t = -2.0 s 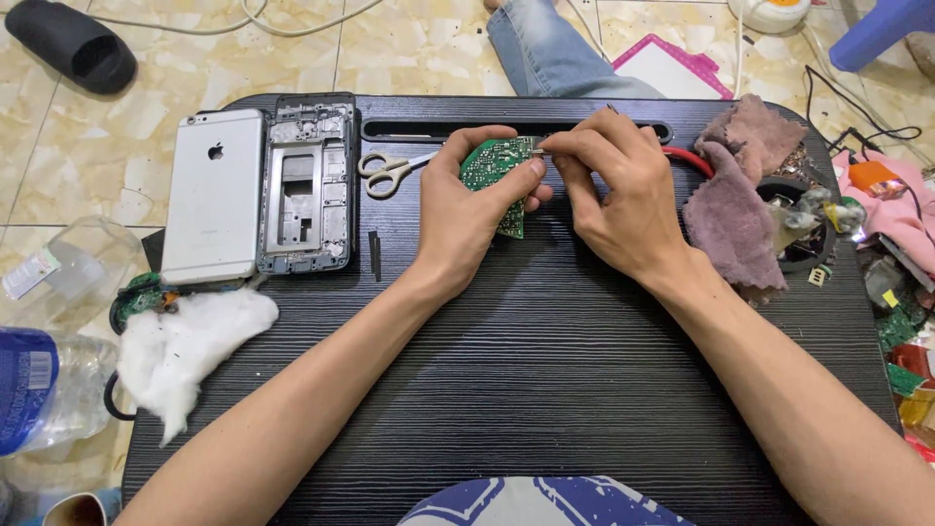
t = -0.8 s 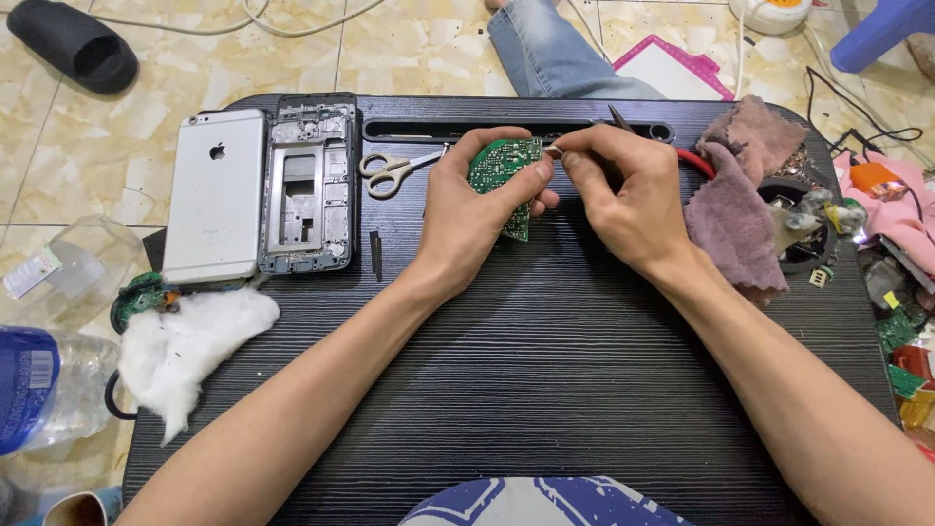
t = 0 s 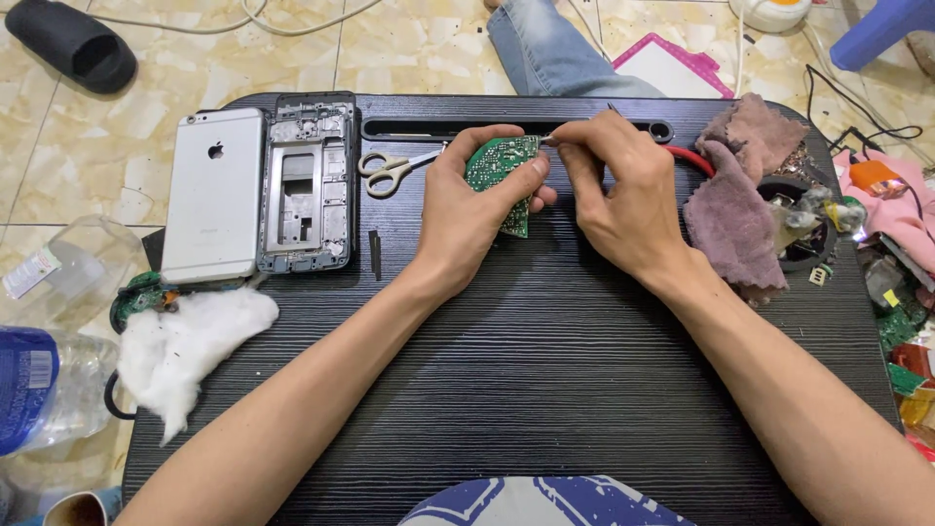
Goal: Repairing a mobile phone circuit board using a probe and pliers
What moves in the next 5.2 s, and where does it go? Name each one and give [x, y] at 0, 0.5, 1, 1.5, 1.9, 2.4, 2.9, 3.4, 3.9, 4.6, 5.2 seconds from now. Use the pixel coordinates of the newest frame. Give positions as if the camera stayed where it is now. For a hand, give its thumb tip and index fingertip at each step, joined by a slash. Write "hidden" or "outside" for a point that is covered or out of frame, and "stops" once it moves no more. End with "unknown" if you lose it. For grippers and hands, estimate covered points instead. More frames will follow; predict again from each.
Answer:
metal tweezers: [552, 142] [552, 146] [552, 150] [556, 156] [555, 151] [558, 146] [562, 149] [576, 132] [558, 152] [558, 149] [559, 142]
right hand: [562, 140]/[549, 140] [561, 144]/[546, 142] [560, 151]/[542, 142] [559, 152]/[545, 149] [562, 152]/[544, 140] [568, 137]/[548, 130] [558, 142]/[546, 138] [581, 124]/[581, 125] [552, 145]/[544, 145] [558, 146]/[546, 146] [560, 140]/[556, 137]

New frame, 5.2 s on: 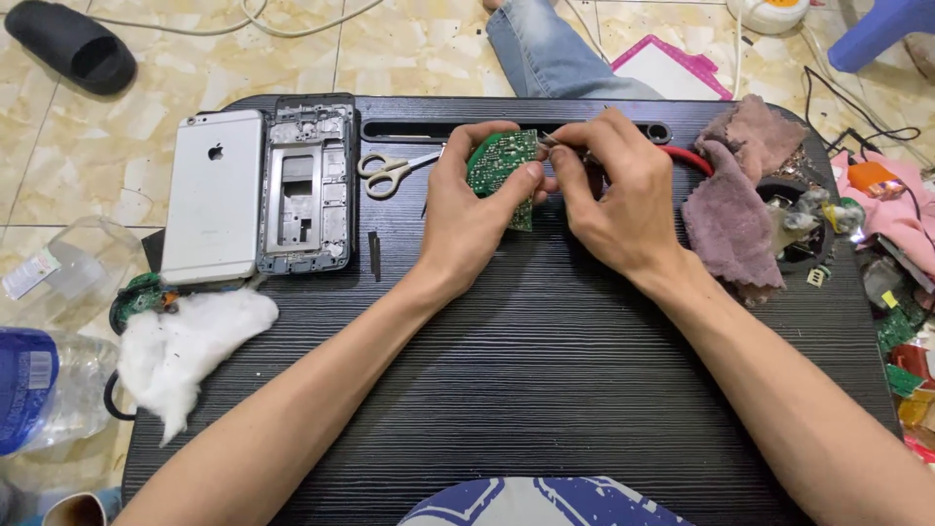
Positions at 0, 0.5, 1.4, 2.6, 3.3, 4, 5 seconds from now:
green circuit board: [505, 167] [500, 169] [506, 168] [489, 165] stops
metal tweezers: [557, 145] [554, 154] [561, 156] [553, 159] [554, 167] [550, 177] [545, 176]
left hand: [533, 164]/[511, 128] [511, 158]/[501, 124] [511, 153]/[465, 128] [495, 145]/[462, 111] [488, 142]/[458, 107] [492, 145]/[470, 98] [479, 144]/[466, 104]
right hand: [557, 142]/[553, 140] [559, 154]/[545, 148] [566, 156]/[556, 148] [557, 162]/[549, 155] [557, 170]/[548, 172] [550, 174]/[551, 173] [547, 170]/[543, 171]

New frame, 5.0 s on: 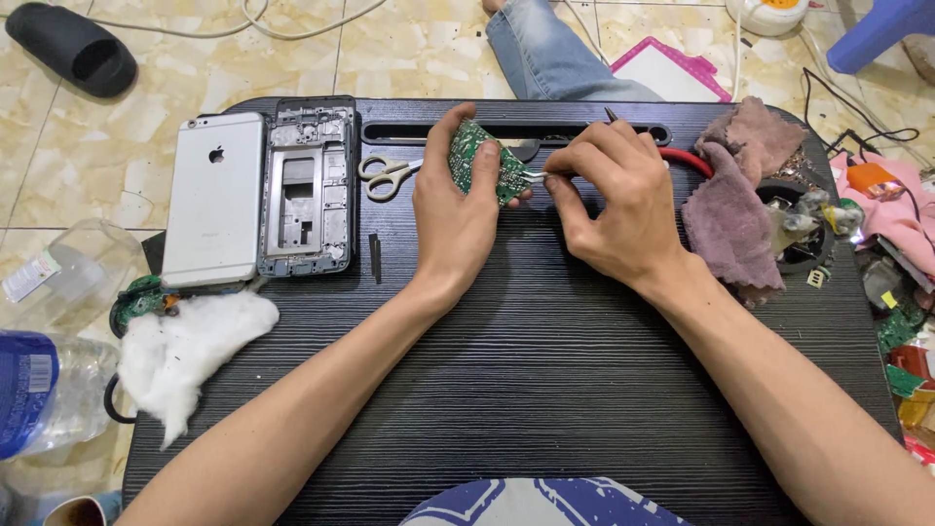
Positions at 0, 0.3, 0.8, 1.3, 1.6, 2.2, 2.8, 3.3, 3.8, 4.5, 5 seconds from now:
left hand: [482, 144]/[469, 104] [472, 142]/[459, 104] [466, 141]/[437, 104] [460, 139]/[432, 109] [472, 137]/[449, 100] [469, 135]/[435, 103] [484, 141]/[464, 99] [468, 142]/[442, 108] [457, 149]/[430, 121] [470, 139]/[434, 108] [460, 141]/[435, 112]
right hand: [550, 171]/[545, 171] [543, 172]/[538, 174] [535, 178]/[535, 179] [537, 169]/[537, 169] [541, 169]/[540, 171] [535, 170]/[535, 155] [543, 180]/[544, 177] [531, 176]/[536, 177] [526, 174]/[536, 174] [534, 166]/[534, 173] [538, 165]/[530, 172]

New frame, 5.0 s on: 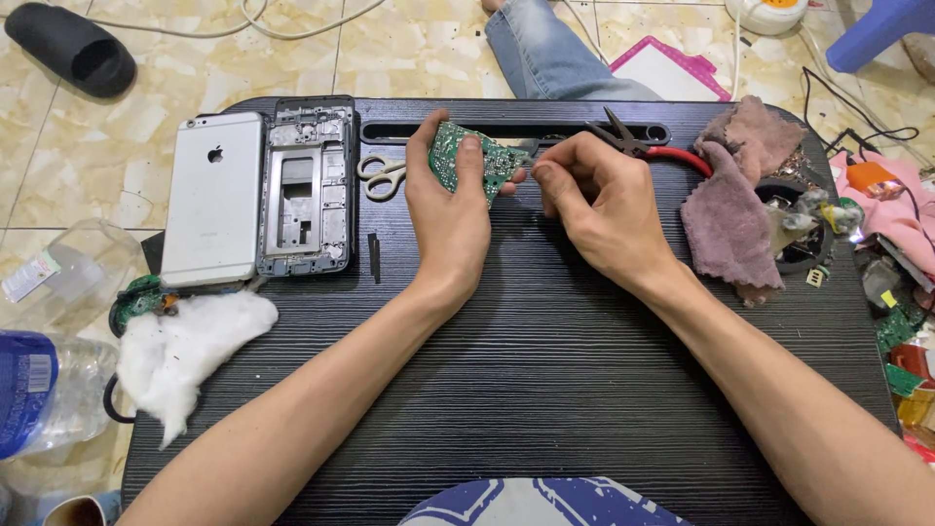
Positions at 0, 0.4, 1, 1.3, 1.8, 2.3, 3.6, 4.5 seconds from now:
green circuit board: [473, 161] [470, 160] [475, 159] [474, 159] [477, 159] [481, 161] [485, 160] [525, 187]
metal tweezers: [538, 164] [543, 170] [541, 162] [543, 172] [550, 154] [566, 149] [563, 156] [577, 161]
left hand: [459, 141]/[434, 113] [464, 139]/[440, 111] [466, 136]/[445, 104] [469, 140]/[430, 105] [468, 147]/[433, 107] [470, 140]/[430, 103] [494, 145]/[442, 114] [543, 164]/[529, 129]
right hand: [536, 165]/[529, 172] [536, 166]/[533, 167] [541, 162]/[535, 167] [532, 169]/[527, 168] [549, 152]/[544, 156] [557, 145]/[557, 139] [553, 149]/[553, 156] [553, 148]/[544, 134]

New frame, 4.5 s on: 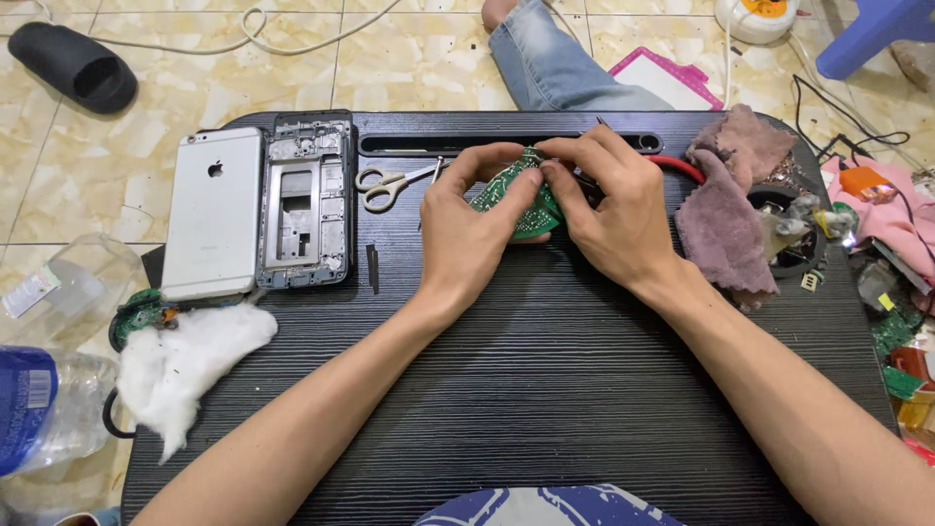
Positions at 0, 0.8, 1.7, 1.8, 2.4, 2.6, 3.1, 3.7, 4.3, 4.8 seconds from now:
metal tweezers: [570, 171] [593, 150] [616, 154] [613, 153] [613, 155] [614, 153] [612, 157] [614, 155] [608, 152] [610, 162]
left hand: [536, 174]/[522, 140] [530, 179]/[521, 141] [536, 184]/[525, 151] [542, 184]/[517, 138] [539, 180]/[499, 152] [535, 178]/[498, 159] [531, 177]/[496, 167] [536, 173]/[510, 164] [538, 172]/[520, 165] [534, 173]/[504, 147]
right hand: [545, 159]/[537, 145] [586, 147]/[570, 114] [590, 149]/[582, 136] [583, 153]/[574, 137] [581, 160]/[580, 137] [581, 158]/[579, 136] [577, 164]/[577, 145] [583, 161]/[582, 146] [588, 151]/[580, 138] [558, 167]/[564, 147]

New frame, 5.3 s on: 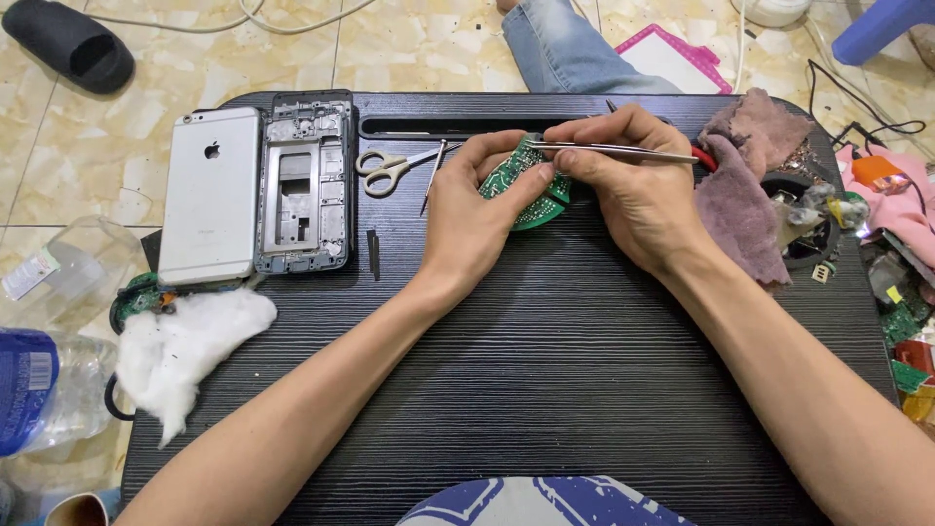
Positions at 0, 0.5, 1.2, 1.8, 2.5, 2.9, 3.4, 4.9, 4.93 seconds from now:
metal tweezers: [615, 150] [613, 147] [610, 167] [611, 159] [616, 148] [619, 146] [614, 148] [605, 167] [603, 169]
right hand: [556, 155]/[579, 140] [554, 150]/[579, 136] [541, 166]/[563, 157] [545, 153]/[571, 142] [558, 136]/[583, 138] [558, 138]/[584, 139] [552, 141]/[578, 143] [537, 153]/[562, 153] [536, 154]/[561, 155]

